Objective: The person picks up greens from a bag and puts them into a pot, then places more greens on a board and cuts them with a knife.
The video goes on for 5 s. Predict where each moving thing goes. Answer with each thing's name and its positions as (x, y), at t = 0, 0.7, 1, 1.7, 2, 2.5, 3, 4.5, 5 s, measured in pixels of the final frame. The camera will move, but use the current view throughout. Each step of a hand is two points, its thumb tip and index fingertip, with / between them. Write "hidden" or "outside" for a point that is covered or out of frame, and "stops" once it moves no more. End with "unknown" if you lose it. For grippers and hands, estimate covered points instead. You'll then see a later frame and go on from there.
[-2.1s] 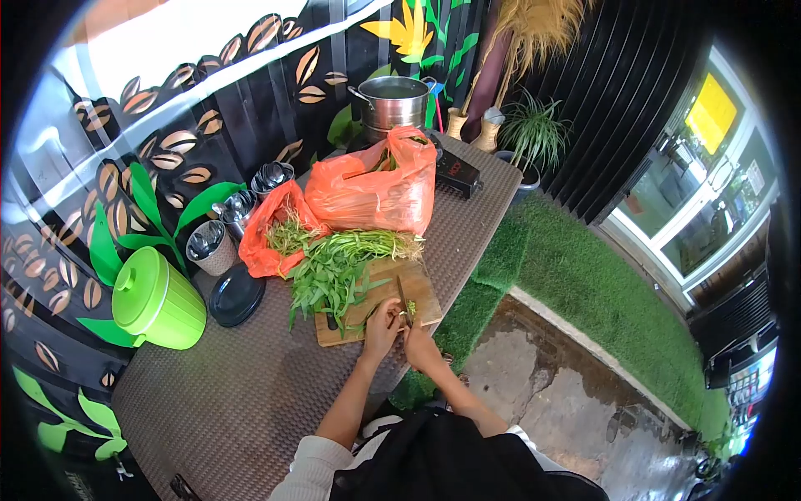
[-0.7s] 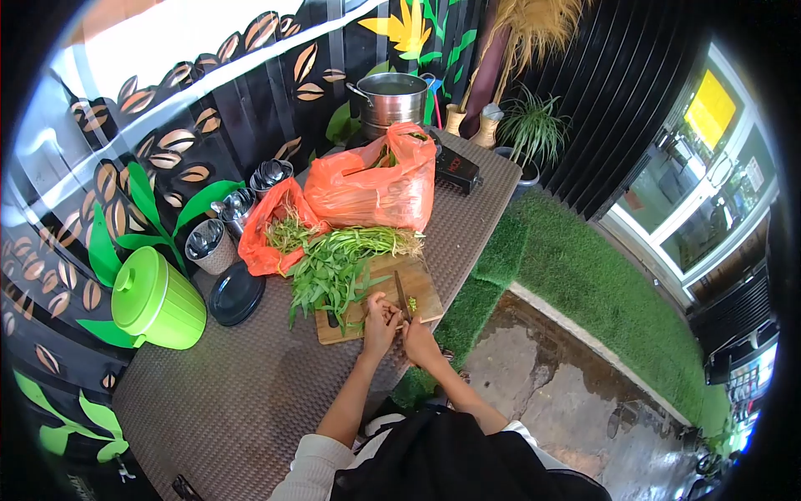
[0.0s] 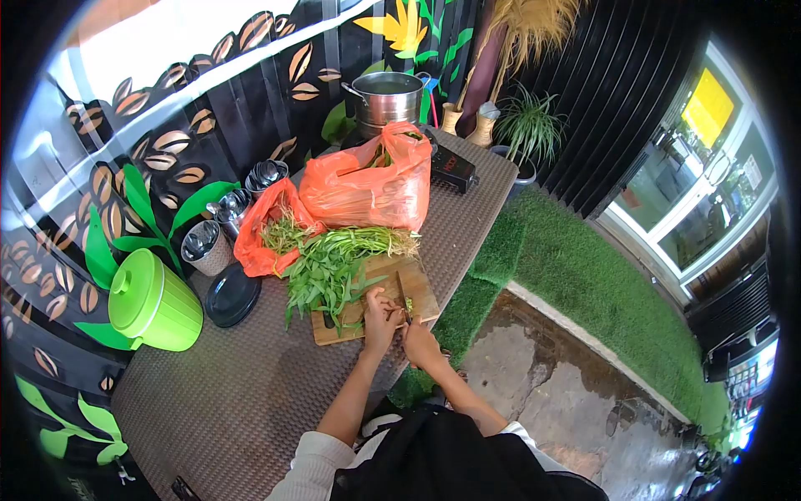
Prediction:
leafy green stalk: (396, 309) (389, 310) (389, 309) (341, 296) (328, 279) (376, 311) (390, 314) stops
left hand: (398, 306)/(383, 286) (396, 307)/(382, 294) (398, 305)/(385, 298) (343, 290)/(340, 290) (335, 277)/(332, 274) (375, 310)/(369, 306) (396, 313)/(396, 309) (393, 313)/(390, 304) (391, 314)/(388, 307)

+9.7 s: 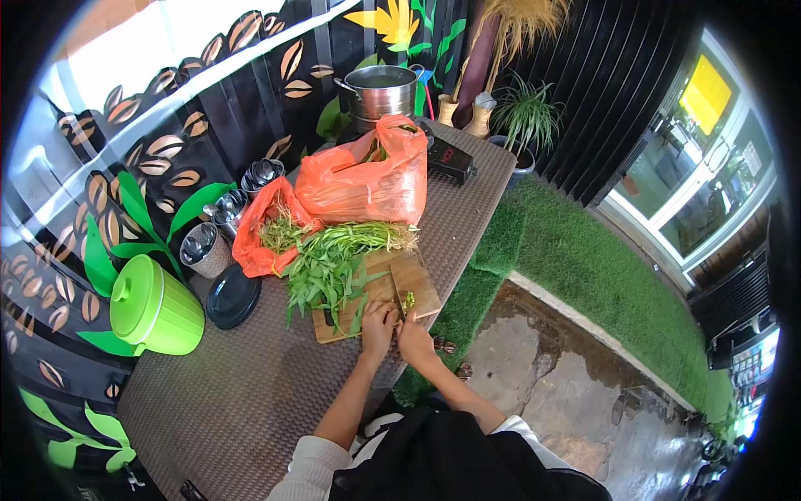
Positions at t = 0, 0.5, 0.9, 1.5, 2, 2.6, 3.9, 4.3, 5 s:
leafy green stalk: (388, 314) (388, 313) (387, 313) (384, 315) (385, 313) (386, 315) (383, 316) (351, 306) (353, 298)
left hand: (395, 307)/(393, 302) (392, 309)/(391, 302) (392, 308)/(385, 297) (390, 309)/(384, 302) (393, 307)/(387, 296) (392, 307)/(388, 300) (390, 307)/(387, 301) (344, 296)/(345, 289) (351, 283)/(348, 280)

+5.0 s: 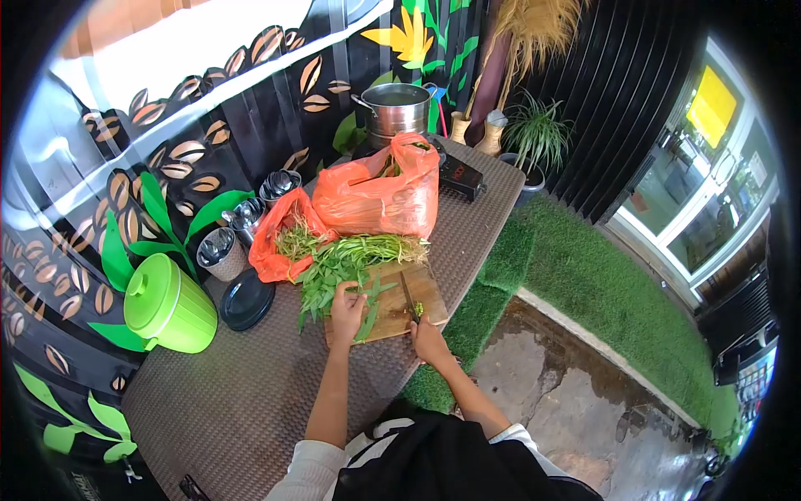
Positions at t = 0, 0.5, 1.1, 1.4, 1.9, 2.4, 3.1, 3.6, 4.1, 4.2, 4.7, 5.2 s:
leafy green stalk: (364, 306) (370, 311) (393, 323) stops
left hand: (363, 291)/(360, 288) (375, 307)/(374, 300) (405, 318)/(406, 313) (404, 317)/(404, 314) (405, 316)/(404, 312) (404, 316)/(403, 312) (401, 315)/(403, 309) (403, 318)/(403, 313) (403, 315)/(403, 312) (402, 317)/(402, 313) (402, 316)/(400, 310) (401, 316)/(396, 308)

